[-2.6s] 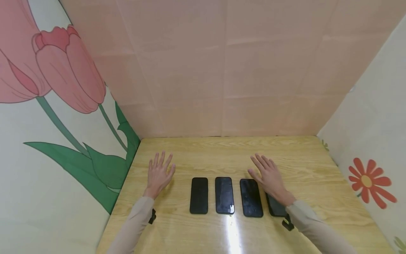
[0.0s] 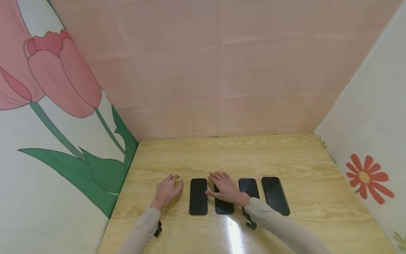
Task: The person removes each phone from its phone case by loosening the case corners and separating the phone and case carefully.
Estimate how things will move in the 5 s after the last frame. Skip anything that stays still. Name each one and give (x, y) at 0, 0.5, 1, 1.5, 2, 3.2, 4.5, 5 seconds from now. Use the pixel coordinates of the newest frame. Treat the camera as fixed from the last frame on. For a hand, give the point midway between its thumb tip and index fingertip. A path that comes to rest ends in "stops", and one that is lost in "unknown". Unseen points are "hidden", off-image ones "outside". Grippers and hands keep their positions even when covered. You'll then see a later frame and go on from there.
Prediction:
black smartphone: (199, 197) (199, 197) (199, 197) (199, 197) (199, 196) (202, 189) (208, 174) (211, 176)
dark navy phone case: (199, 197) (199, 197) (199, 197) (199, 197) (199, 196) (202, 189) (208, 174) (211, 176)
left hand: (188, 179) (191, 181) (193, 187) (198, 192) (199, 192) (201, 185) (210, 171) (214, 171)
right hand: (215, 185) (211, 186) (212, 187) (212, 189) (211, 188) (214, 174) (219, 157) (225, 161)

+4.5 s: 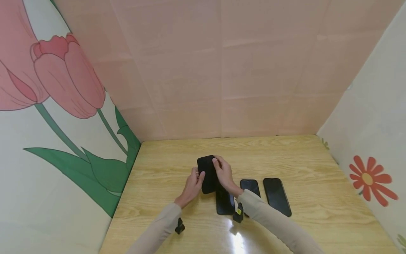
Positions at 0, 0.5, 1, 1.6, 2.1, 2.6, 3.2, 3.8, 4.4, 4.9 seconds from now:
left hand: (211, 172) (215, 172) (214, 171) (212, 172) (211, 172) (211, 169) (208, 164) (212, 165) (210, 164) (208, 165)
right hand: (220, 158) (225, 161) (227, 162) (225, 164) (223, 163) (222, 165) (222, 172) (227, 173) (226, 175) (223, 175)

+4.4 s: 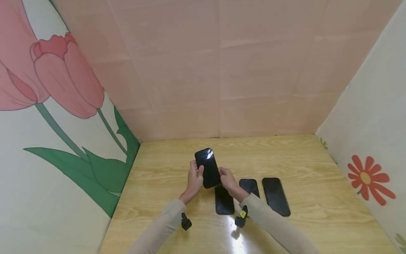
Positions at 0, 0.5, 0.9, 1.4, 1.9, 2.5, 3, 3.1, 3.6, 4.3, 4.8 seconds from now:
dark navy phone case: (208, 168) (206, 169) (205, 170) (205, 170) (204, 171) (203, 171) (205, 171) (204, 171) (204, 172) (204, 175) (202, 176)

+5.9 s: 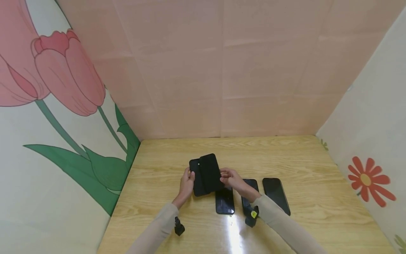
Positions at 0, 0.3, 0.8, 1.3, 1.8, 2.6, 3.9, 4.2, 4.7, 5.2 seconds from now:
black smartphone: (211, 173) (213, 171) (215, 165) (217, 161) (215, 162) (211, 160) (205, 161) stops
dark navy phone case: (199, 178) (199, 178) (199, 179) (198, 181) (199, 181) (200, 185) stops
right hand: (226, 175) (227, 174) (229, 168) (230, 164) (229, 164) (225, 164) (219, 163) stops

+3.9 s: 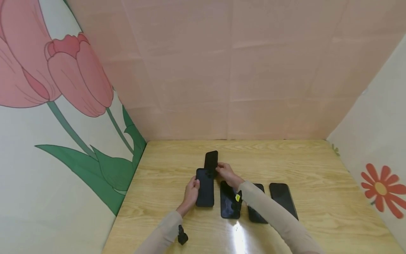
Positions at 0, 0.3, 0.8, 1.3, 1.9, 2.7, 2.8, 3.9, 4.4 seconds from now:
dark navy phone case: (205, 188) (205, 188) (205, 189) (204, 190) (205, 193) (207, 197) (208, 197) (210, 200) (210, 200)
left hand: (206, 177) (206, 178) (205, 178) (205, 179) (208, 183) stops
right hand: (224, 166) (224, 165) (224, 165) (226, 164) (227, 168) (237, 173) (239, 173) (243, 175) (243, 177)

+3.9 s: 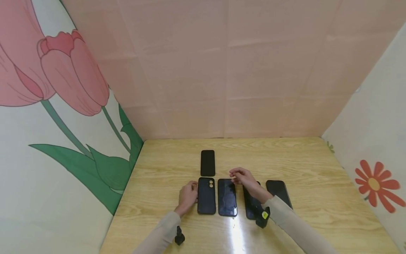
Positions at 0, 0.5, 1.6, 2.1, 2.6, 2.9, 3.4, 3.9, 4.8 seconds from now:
black smartphone in a dark case: (227, 197) (227, 197) (227, 197) (228, 197) (227, 197) (227, 197) (228, 193) (223, 191) (221, 187)
left hand: (204, 185) (205, 184) (214, 183) (215, 184) (216, 184) (217, 185) (219, 186) (222, 183) (224, 182)
right hand: (240, 173) (241, 175) (240, 189) (239, 187) (239, 183) (240, 179) (241, 175) (236, 173) (233, 169)

